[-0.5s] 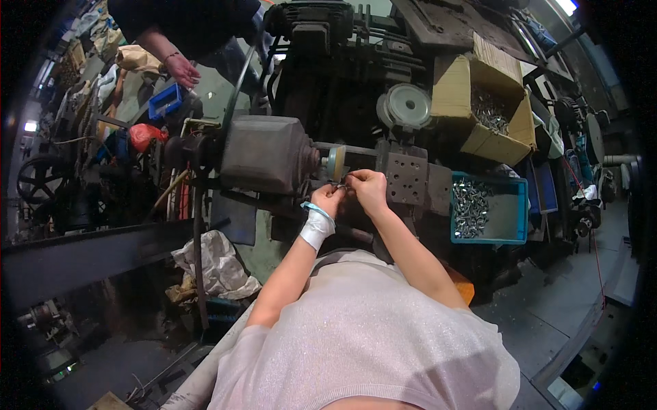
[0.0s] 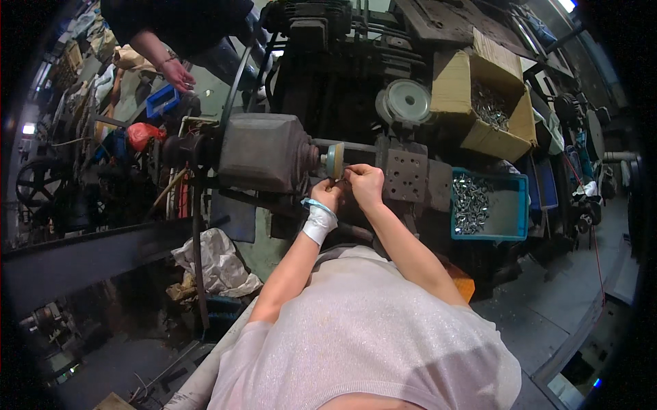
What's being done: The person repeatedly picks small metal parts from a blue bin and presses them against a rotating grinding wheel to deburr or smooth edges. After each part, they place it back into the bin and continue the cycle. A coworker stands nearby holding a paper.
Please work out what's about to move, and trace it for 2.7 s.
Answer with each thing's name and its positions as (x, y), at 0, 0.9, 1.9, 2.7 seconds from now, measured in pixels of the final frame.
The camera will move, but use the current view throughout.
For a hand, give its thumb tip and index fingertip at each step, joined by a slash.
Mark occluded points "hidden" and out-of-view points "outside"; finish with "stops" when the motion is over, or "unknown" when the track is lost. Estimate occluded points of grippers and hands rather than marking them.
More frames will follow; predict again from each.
small metal part: (339, 180) (339, 183) (331, 208) (338, 182)
left hand: (342, 183)/(344, 185) (342, 185)/(344, 190) (318, 187)/(341, 204) (342, 185)/(343, 189)
right hand: (346, 170)/(347, 168) (347, 175)/(347, 174) (337, 207)/(338, 203) (348, 175)/(349, 175)

